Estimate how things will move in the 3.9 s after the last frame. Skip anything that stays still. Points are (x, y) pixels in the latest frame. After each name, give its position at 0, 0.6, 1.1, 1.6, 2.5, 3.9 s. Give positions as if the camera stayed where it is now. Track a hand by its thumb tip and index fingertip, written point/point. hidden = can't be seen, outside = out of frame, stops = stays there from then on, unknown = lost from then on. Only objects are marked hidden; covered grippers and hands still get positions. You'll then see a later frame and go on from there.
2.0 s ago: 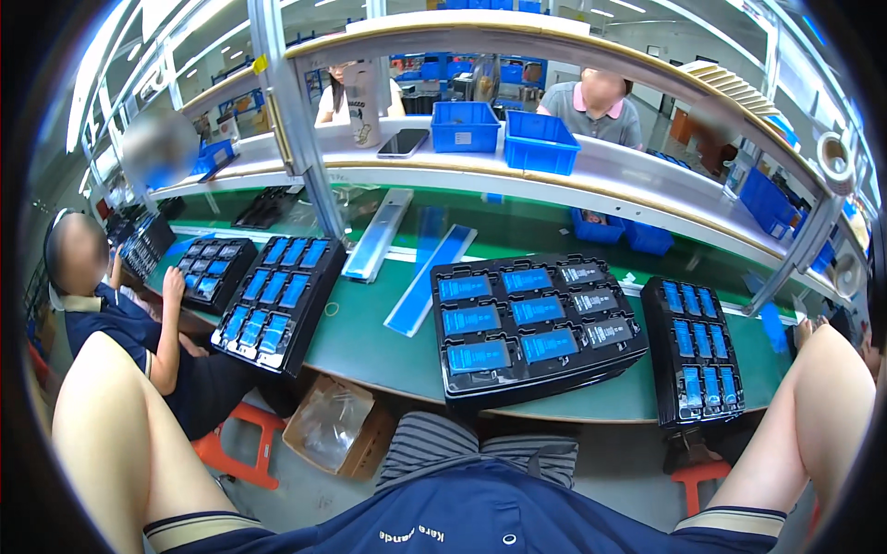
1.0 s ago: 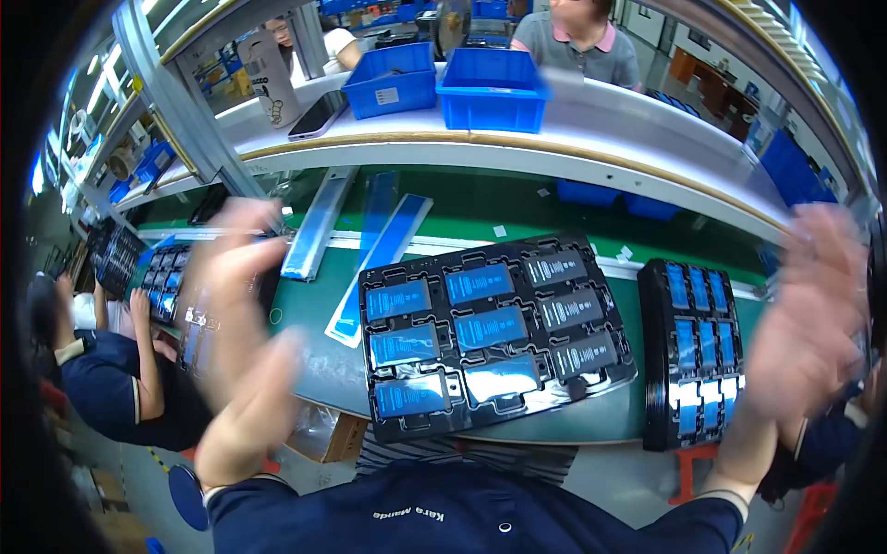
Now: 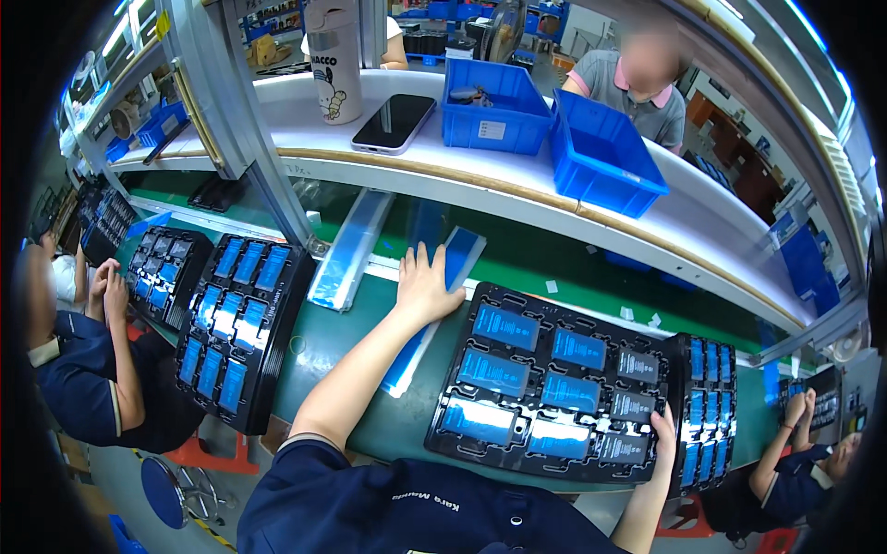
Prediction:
black plastic tray of nine batteries: (568, 392) (566, 394) (550, 377) (539, 365) stops
clear backing strip with blue films: (434, 307) (391, 291) (370, 304) (375, 306) (531, 308) (521, 313)
left hand: (458, 292)/(437, 244) (419, 272)/(412, 248) (399, 296)/(391, 267) (340, 365)/(317, 347) (534, 344)/(577, 307) (516, 289)/(509, 330)
right hand: (655, 413)/(651, 391) (650, 415)/(649, 389) (642, 386)/(637, 361) (639, 371)/(634, 349) (598, 393)/(628, 343) (627, 334)/(634, 323)

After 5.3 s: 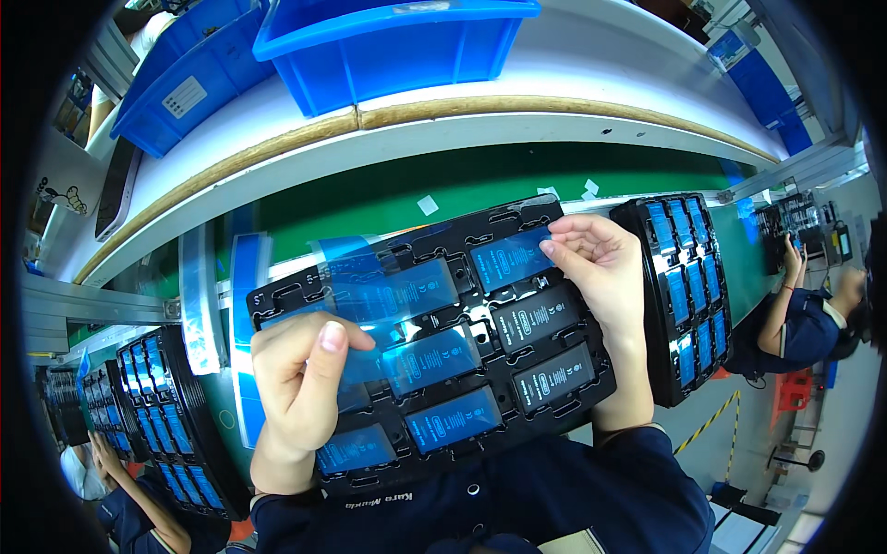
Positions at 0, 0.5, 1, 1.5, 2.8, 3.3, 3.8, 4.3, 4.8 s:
clear backing strip with blue films: (358, 307) (437, 294) (412, 326) (412, 319) (367, 369) (371, 363) (445, 354) (431, 365) (416, 310)
blue protective film piece: hidden hidden hidden (449, 365) (535, 311) (532, 310) (537, 302) stops
blue protective film piece: hidden hidden hidden hidden hidden hidden hidden (459, 358) (561, 347)
left hand: (337, 325)/(356, 350) (426, 389)/(446, 315) (433, 387)/(428, 372) (435, 394)/(416, 382) (306, 327)/(365, 339) (340, 333)/(364, 350) (433, 402)/(462, 341) (436, 395)/(439, 378) (402, 349)/(385, 344)
right hand: (545, 247)/(548, 226) (486, 378)/(472, 304) (479, 398)/(479, 384) (475, 392)/(466, 375) (564, 296)/(567, 272) (560, 295)/(562, 272) (481, 393)/(484, 332) (466, 405)/(464, 386) (602, 361)/(608, 332)

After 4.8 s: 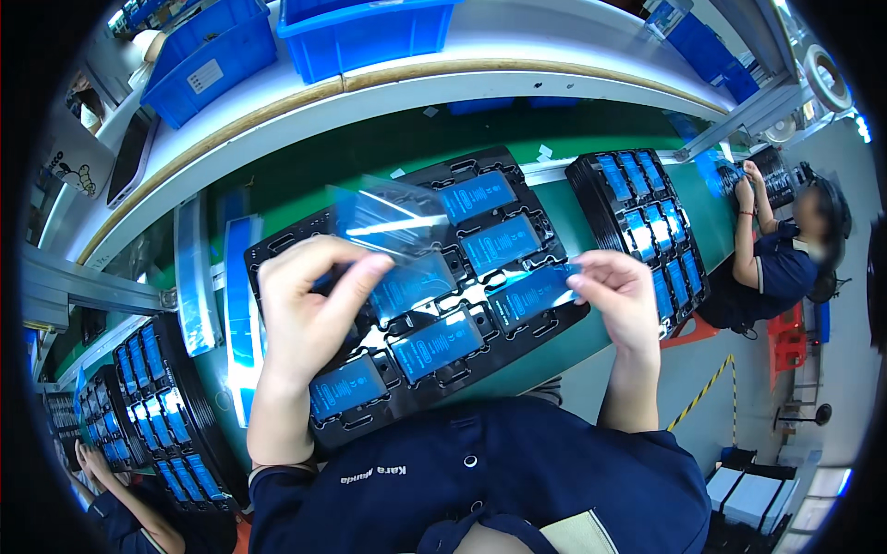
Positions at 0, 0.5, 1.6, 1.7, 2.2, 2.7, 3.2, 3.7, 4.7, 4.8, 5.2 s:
black plastic tray of nine batteries: (413, 285) (413, 285) (413, 285) (413, 285) (409, 287) (420, 291) (647, 261) (656, 237) (650, 230) stops
clear backing strip with blue films: (392, 229) (367, 219) (368, 220) (364, 219) (341, 211) (275, 220) (268, 219) (294, 218) (240, 207) (227, 211) (247, 215)
blue protective film piece: (535, 292) (526, 299) (513, 302) (512, 302) (693, 271) stops
left hand: (382, 263)/(367, 263) (349, 246)/(344, 252) (350, 249)/(343, 257) unknown
right hand: (571, 285)/(571, 258) (553, 289)/(556, 266) (547, 290)/(549, 274) (544, 295)/(545, 271) (557, 262)/(546, 236) (592, 311)/(586, 240) (690, 355)/(705, 323) (666, 324)/(680, 317) outside unknown

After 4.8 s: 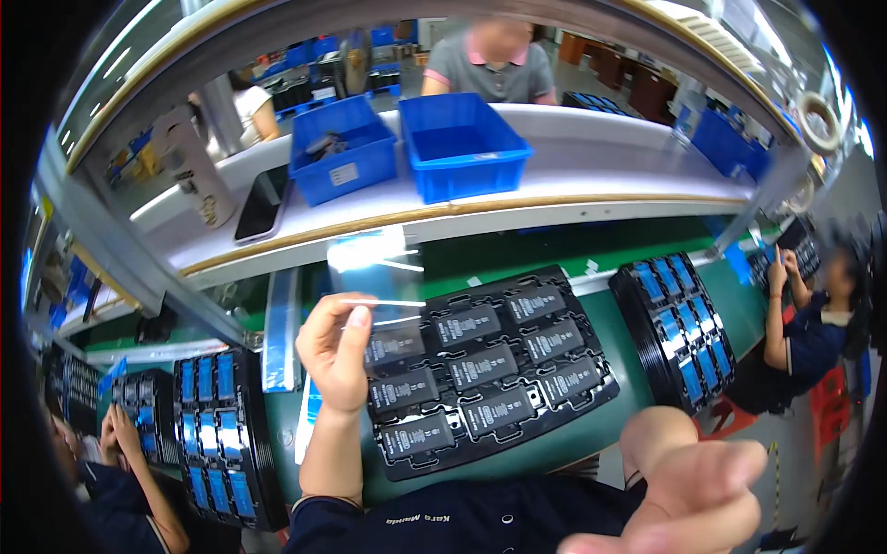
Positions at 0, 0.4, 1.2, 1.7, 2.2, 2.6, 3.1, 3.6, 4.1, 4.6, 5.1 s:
clear backing strip with blue films: (376, 280) (394, 286) (462, 415) (484, 371) (466, 392) (407, 371) (344, 351) (346, 419) stops
blue protective film piece: hidden hidden (484, 369) (492, 365) (484, 375) (438, 402) (434, 423) (426, 437) (425, 437) (421, 438) (415, 438)
left hand: (362, 311)/(369, 303) (380, 310)/(386, 300) (474, 380)/(435, 379) (487, 364)/(490, 342) (477, 375)/(462, 371) (404, 341)/(396, 339) (325, 285)/(321, 293) (368, 371)/(372, 322) (363, 377)/(365, 331) (360, 387)/(365, 339) (354, 382)/(359, 334)
right hand: outside outside (529, 338)/(508, 322) (511, 356)/(510, 315) (500, 365)/(495, 356) (471, 427)/(456, 422) (469, 411)/(467, 384) (456, 427)/(453, 405) (453, 427)/(451, 408) (450, 429)/(448, 410) (449, 429)/(440, 412)

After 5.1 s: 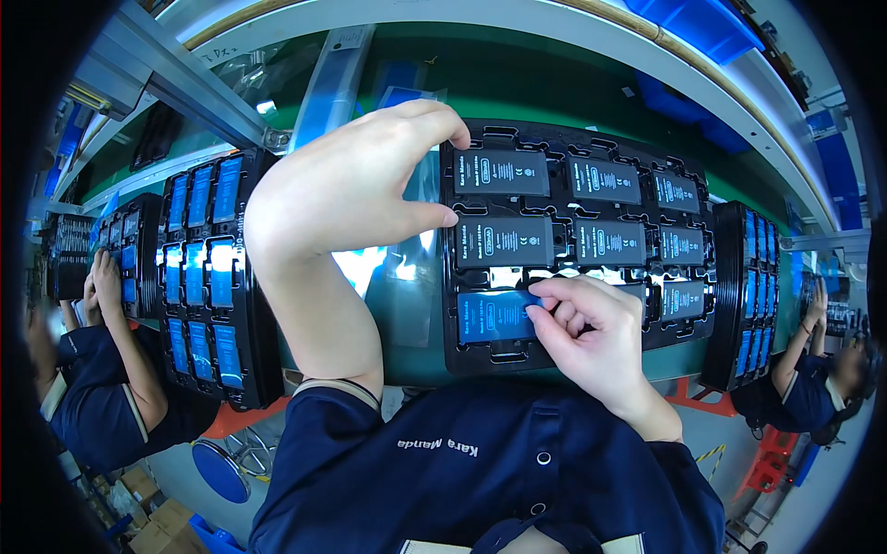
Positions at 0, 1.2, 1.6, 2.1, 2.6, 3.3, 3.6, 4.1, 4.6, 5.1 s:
stack of black battery trays: (595, 242) (617, 257) stops
clear backing strip with blue films: (365, 195) (365, 195) (365, 195) (370, 190) (373, 195) (556, 178) (591, 154) (544, 135) (400, 89) (403, 125)
blue protective film piece: (496, 316) (533, 332) stops
blue protective film piece: hidden hidden hidden hidden hidden hidden hidden (568, 173) (599, 142) (531, 263)
left hand: (429, 213)/(459, 142) (471, 293)/(453, 228) (431, 239)/(451, 207) (359, 263)/(366, 221) (354, 247)/(354, 220) (573, 197)/(577, 158) (581, 164)/(589, 143) (555, 184)/(550, 165) (437, 93)/(412, 113) (459, 244)/(441, 229)
right hand: (539, 311)/(539, 286) (708, 267)/(714, 230) (708, 270)/(715, 234) (704, 266)/(713, 231) (702, 264)/(713, 230) (588, 203)/(607, 134) (580, 173)/(596, 129) (573, 189)/(563, 148) (639, 159)/(642, 151) (566, 249)/(571, 229)

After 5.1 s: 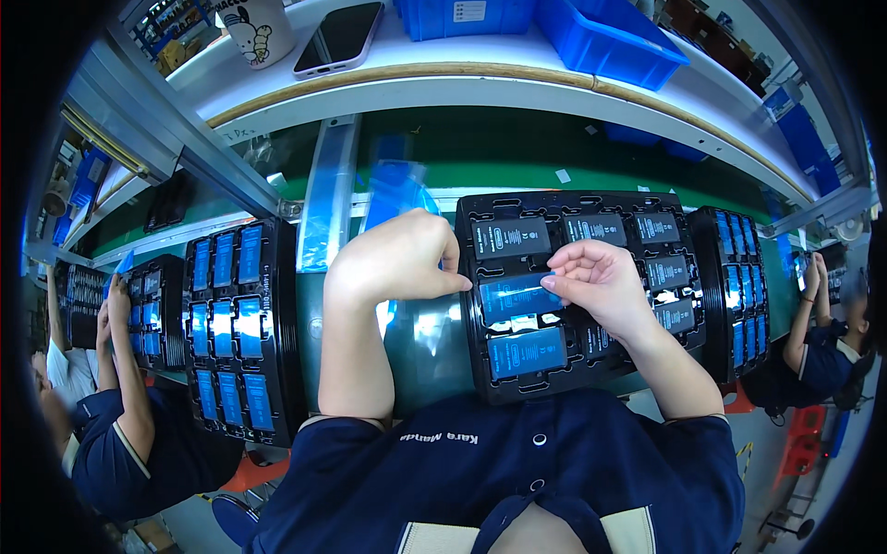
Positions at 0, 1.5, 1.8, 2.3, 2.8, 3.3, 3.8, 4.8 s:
clear backing strip with blue films: (402, 194) (418, 192) (486, 244) (512, 224) (404, 195) (430, 166) (419, 164) (489, 179)
blue protective film piece: hidden hidden hidden (526, 227) (519, 214) (510, 236) (511, 238) (516, 231)
left hand: (457, 288)/(442, 278) (460, 276)/(440, 266) (480, 247)/(503, 230) (504, 227)/(504, 216) (409, 182)/(382, 207) (458, 215)/(440, 220) (459, 215)/(441, 221) (488, 214)/(491, 198)
right hand: (547, 281)/(549, 264) (541, 288)/(542, 263) (539, 259)/(538, 210) (531, 238)/(520, 214) (554, 209)/(555, 201) (541, 231)/(542, 216) (539, 232)/(541, 219) (531, 230)/(540, 175)

